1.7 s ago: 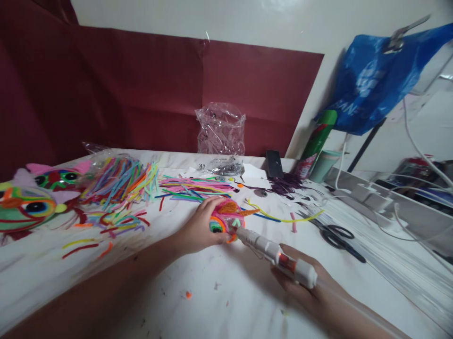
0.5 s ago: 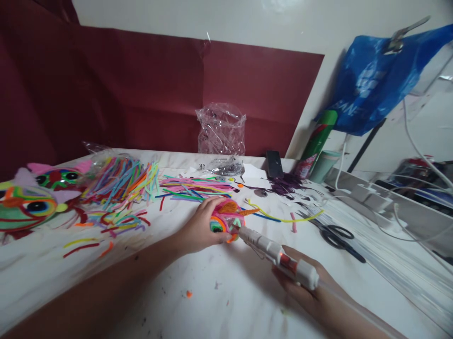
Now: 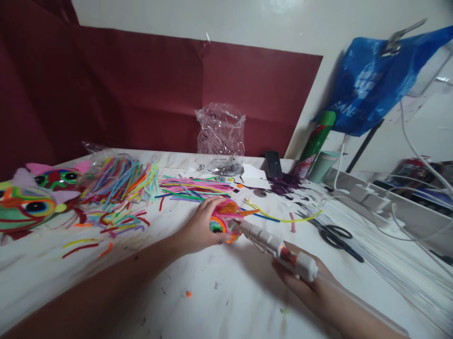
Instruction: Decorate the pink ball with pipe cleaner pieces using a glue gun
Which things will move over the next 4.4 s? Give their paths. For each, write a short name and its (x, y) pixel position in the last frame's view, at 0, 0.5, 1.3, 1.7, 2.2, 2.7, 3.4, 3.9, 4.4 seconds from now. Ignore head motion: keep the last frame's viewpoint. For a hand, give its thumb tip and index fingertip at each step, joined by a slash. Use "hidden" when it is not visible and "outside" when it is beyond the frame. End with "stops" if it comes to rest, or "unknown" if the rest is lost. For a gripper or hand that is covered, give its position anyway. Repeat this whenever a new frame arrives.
white glue gun: (279, 249) (280, 254) (276, 257) (276, 254) (272, 251) (274, 249) (276, 252) (273, 249) (319, 269)
left hand: (228, 236)/(227, 199) (229, 236)/(228, 200) (229, 237)/(228, 199) (229, 238)/(229, 200) (230, 239)/(228, 200) (230, 239)/(230, 201) (231, 238)/(229, 200) (232, 239)/(230, 201) (228, 226)/(221, 195)
right hand: (276, 266)/(279, 272) (275, 267)/(279, 274) (272, 269)/(277, 277) (272, 266)/(278, 275) (270, 263)/(277, 273) (272, 263)/(278, 274) (273, 264)/(278, 273) (271, 261)/(276, 270) (322, 271)/(309, 265)

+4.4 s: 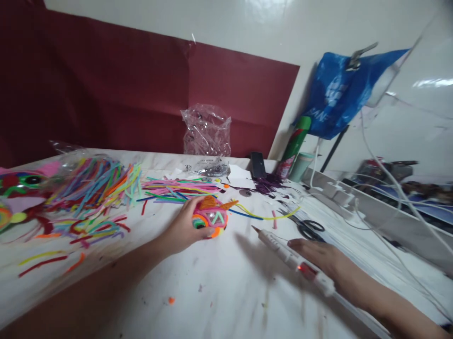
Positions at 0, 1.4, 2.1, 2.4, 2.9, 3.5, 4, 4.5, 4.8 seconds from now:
white glue gun: (297, 263) (283, 278) (275, 269) (274, 223) (263, 210) stops
long yellow pipe cleaner: (268, 218) (249, 222) (217, 194) (226, 217) (255, 217) (216, 210) (215, 216) (217, 213) (226, 191)
left hand: (213, 228)/(206, 197) (227, 237)/(224, 224) (193, 216)/(183, 234) (201, 232)/(194, 248) (220, 252)/(211, 272) (209, 227)/(207, 197) (211, 229)/(213, 197) (210, 215)/(212, 198) (211, 214)/(213, 197)
right hand: (299, 265)/(288, 260) (259, 226)/(257, 235) (304, 283)/(290, 265) (295, 231)/(287, 224) (231, 253)/(222, 255) (220, 204)/(215, 213) (224, 209)/(221, 219) (222, 211)/(216, 213) (220, 220)/(214, 222)

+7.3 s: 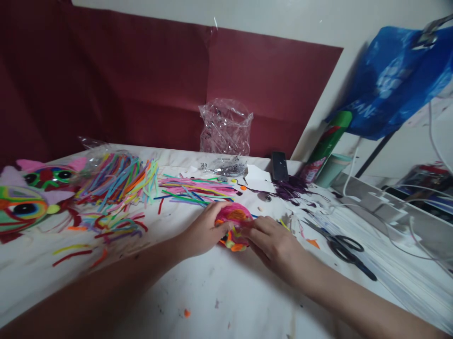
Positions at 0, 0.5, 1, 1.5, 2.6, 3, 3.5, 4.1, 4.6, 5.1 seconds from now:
pink ball decorated as an animal face: (234, 227) (233, 226) (233, 227) (236, 228) (236, 227) (236, 225) (236, 234) (239, 233) stops
long yellow pipe cleaner: (280, 222) (280, 223) (282, 224) (286, 221) (279, 220) (272, 213) (263, 230) (263, 229) (250, 232) (266, 231)
left hand: (233, 223)/(235, 204) (233, 222)/(234, 205) (231, 228)/(234, 205) (229, 229)/(237, 207) (232, 222)/(235, 208) (233, 220)/(230, 204) (233, 223)/(234, 210) (239, 234)/(236, 210) (236, 236)/(237, 211) (237, 238)/(237, 211)
right hand: (247, 237)/(241, 240) (243, 232)/(238, 238) (243, 233)/(242, 238) (244, 237)/(238, 236) (248, 231)/(243, 232) (251, 228)/(245, 230) (253, 234)/(252, 238) (254, 233)/(253, 238) (257, 227)/(252, 229) (261, 234)/(256, 238)

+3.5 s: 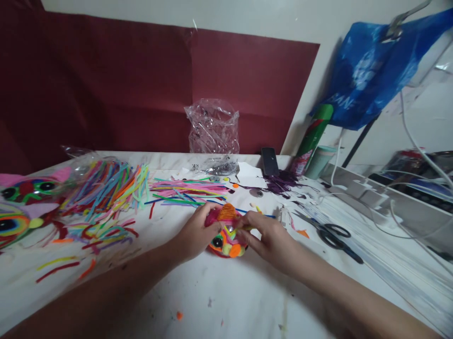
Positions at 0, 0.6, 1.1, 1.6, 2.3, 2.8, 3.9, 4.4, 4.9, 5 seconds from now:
long yellow pipe cleaner: (251, 226) (250, 225) (238, 229) (254, 226) (254, 228) (237, 230) (272, 210) stops
left hand: (222, 222)/(223, 209) (228, 232)/(225, 208) (226, 234)/(226, 209) (227, 236)/(226, 209) (229, 236)/(228, 210) (229, 236)/(229, 211) (228, 234)/(220, 207) (224, 237)/(223, 208) (232, 231)/(226, 208) (234, 231)/(224, 206)
right hand: (241, 231)/(240, 235) (242, 230)/(241, 235) (244, 223)/(240, 226) (249, 230)/(244, 235) (248, 230)/(243, 233) (247, 224)/(242, 227) (240, 233)/(234, 233) stops

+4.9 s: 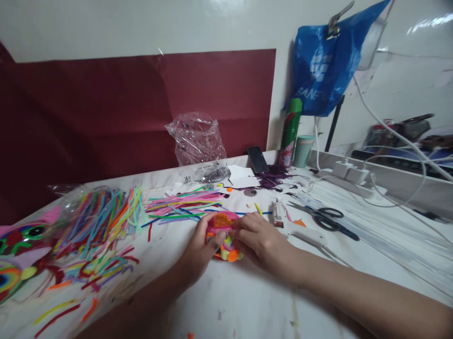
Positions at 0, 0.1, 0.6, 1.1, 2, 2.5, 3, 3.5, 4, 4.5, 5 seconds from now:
pink ball decorated as an animal face: (225, 236) (225, 236) (223, 232) (222, 234) (218, 230) (214, 226) (211, 229) (214, 227) (214, 228) stops
long yellow pipe cleaner: (258, 209) (258, 209) (236, 217) (241, 217) (230, 212) (228, 208) (225, 211) stops
left hand: (227, 237)/(220, 215) (229, 238)/(218, 214) (224, 228)/(215, 211) (229, 235)/(217, 214) (222, 234)/(210, 212) (199, 218)/(198, 210) (207, 226)/(201, 211) (201, 221)/(197, 211) (203, 224)/(198, 211) (205, 224)/(199, 212) (207, 228)/(201, 215)
right hand: (234, 240)/(231, 242) (233, 240)/(228, 239) (254, 211)/(247, 213) (237, 236)/(229, 234) (237, 234)/(239, 231) (236, 242)/(230, 224) (234, 246)/(228, 233) (236, 243)/(230, 230) (236, 243)/(230, 232) (234, 245)/(229, 232) (234, 245)/(230, 237)

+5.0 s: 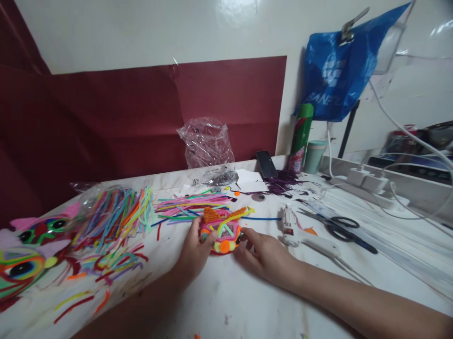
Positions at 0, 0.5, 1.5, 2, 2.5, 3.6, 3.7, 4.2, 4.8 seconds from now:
long yellow pipe cleaner: (234, 216) (234, 215) (240, 226) (241, 223) (252, 211) (258, 195) (269, 220) (166, 242) (195, 215)
left hand: (215, 230)/(210, 217) (216, 228)/(210, 215) (224, 240)/(211, 219) (222, 236)/(212, 219) (225, 237)/(212, 220) (225, 238)/(213, 220) (226, 238)/(213, 220) (227, 241)/(216, 218) (221, 229)/(217, 217)
right hand: (242, 249)/(238, 241) (244, 247)/(236, 236) (235, 230)/(242, 245) (229, 228)/(240, 241) (227, 230)/(241, 242) (232, 237)/(226, 244) (232, 239)/(226, 247) (232, 239)/(229, 249) (239, 246)/(228, 242)

